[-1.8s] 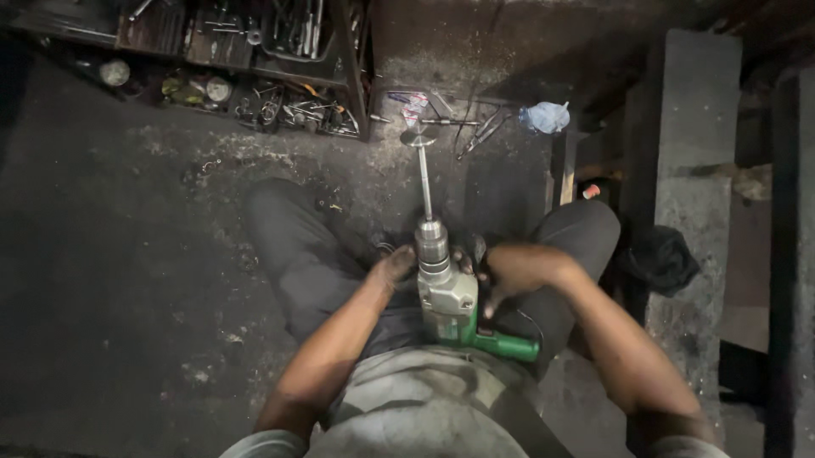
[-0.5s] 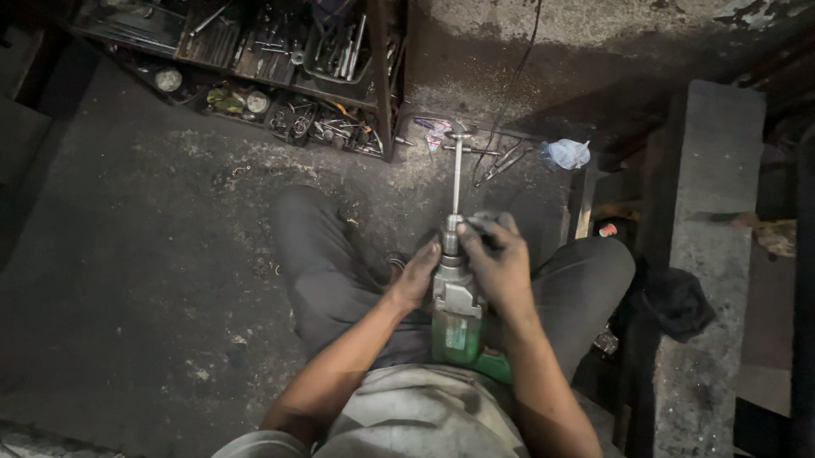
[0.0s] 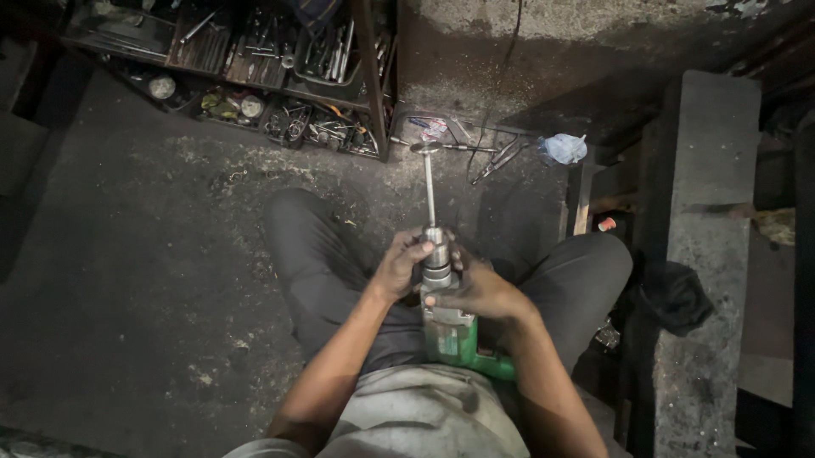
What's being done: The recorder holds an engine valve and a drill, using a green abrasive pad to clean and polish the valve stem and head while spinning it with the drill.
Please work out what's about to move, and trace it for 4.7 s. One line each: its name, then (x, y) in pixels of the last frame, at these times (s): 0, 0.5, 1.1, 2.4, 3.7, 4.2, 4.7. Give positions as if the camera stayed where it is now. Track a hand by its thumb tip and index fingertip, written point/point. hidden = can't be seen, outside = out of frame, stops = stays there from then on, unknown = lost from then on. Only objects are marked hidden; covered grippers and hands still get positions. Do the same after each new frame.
green and silver electric drill: (446, 312) (442, 310) (448, 312) (460, 313) (476, 282) (475, 283) (470, 279)
left hand: (432, 246)/(450, 240) (458, 250)/(447, 243) (465, 255)/(452, 247) (447, 233)/(436, 218) unknown
right hand: (431, 303)/(434, 254) (426, 297)/(434, 281) (433, 296)/(435, 265) (438, 296)/(438, 283) (458, 259)/(457, 255) stops

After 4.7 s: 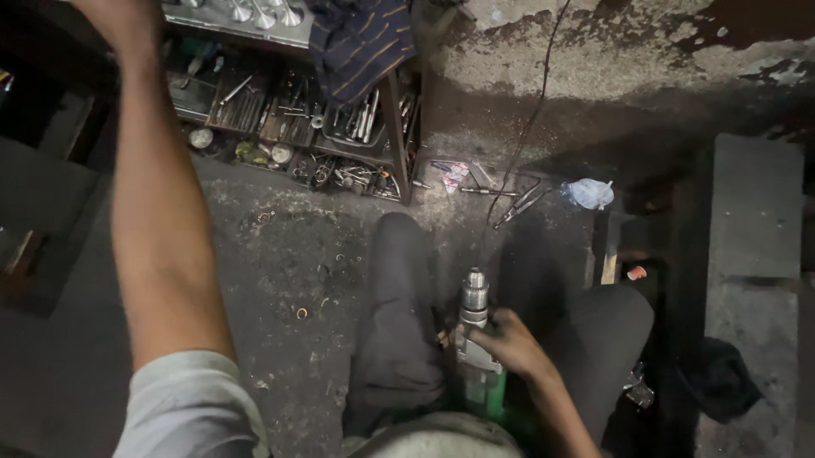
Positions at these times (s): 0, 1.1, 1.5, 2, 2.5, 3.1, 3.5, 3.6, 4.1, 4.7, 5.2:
green and silver electric drill: (480, 358) (460, 399) (458, 406) (418, 346) (406, 354) (423, 331) (456, 354) (456, 351) (463, 363) (451, 353) (454, 371)
steel engine valve: hidden (456, 271) (442, 277) (346, 227) (313, 266) (372, 214) (429, 248) (435, 243) (465, 229) (436, 228) (445, 240)
green abrasive pad: (779, 282) (779, 282) (779, 282) (779, 282) (779, 282) (779, 282) (779, 282) (779, 282) (779, 282) (771, 276) (526, 188)
left hand: (160, 3)/(147, 1) (452, 314)/(459, 302) (473, 370)/(471, 348) (398, 291)/(396, 290) (381, 317)/(370, 308) (406, 292)/(422, 292) (446, 307)/(454, 313) (448, 311)/(457, 313) (451, 330)/(462, 326) (437, 323)/(444, 319) (440, 338)/(452, 333)
right hand: (469, 333)/(466, 327) (443, 377)/(445, 361) (442, 390)/(450, 360) (477, 398)/(471, 371) (471, 389)/(458, 364) (476, 415)/(471, 372) (502, 446)/(496, 403) (510, 454)/(501, 404) (704, 282)/(728, 269) (718, 261)/(753, 260) (525, 205)/(539, 165)

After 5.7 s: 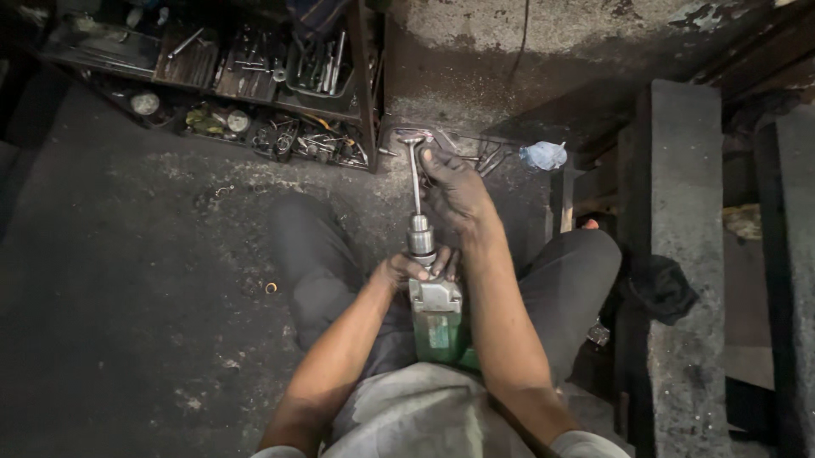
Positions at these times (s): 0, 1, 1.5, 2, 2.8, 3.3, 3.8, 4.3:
steel engine valve: (415, 176) (434, 188) (429, 185) (432, 184) stops
right hand: (428, 155)/(418, 151) (433, 153)/(420, 161) (429, 151)/(413, 152) (428, 139)/(414, 153) (432, 141)/(414, 149) (423, 152)/(414, 164) (425, 163)/(422, 178) (426, 144)/(416, 157)

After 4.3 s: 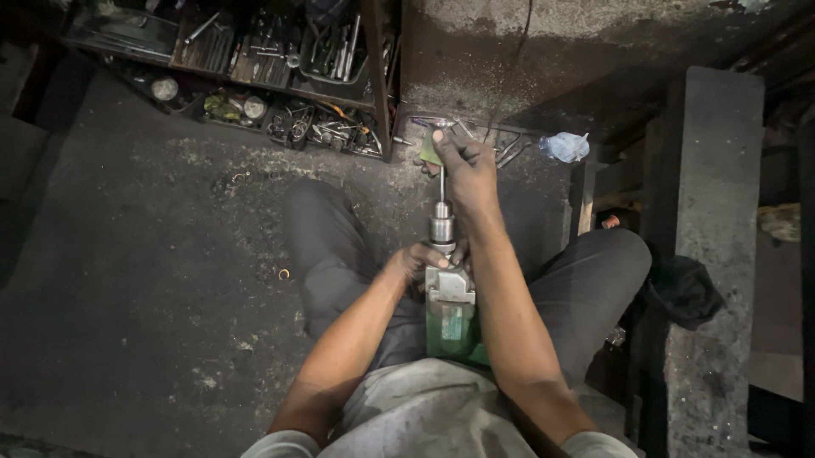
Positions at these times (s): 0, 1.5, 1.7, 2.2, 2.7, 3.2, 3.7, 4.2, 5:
green abrasive pad: (432, 150) (441, 131) stops
right hand: (436, 135)/(426, 148) (439, 137)/(429, 129) (441, 134)/(431, 129) (448, 132)/(433, 126) (444, 135)/(434, 120) (448, 132)/(432, 125) (442, 133)/(434, 120) (445, 131)/(431, 125) (444, 132)/(432, 135)

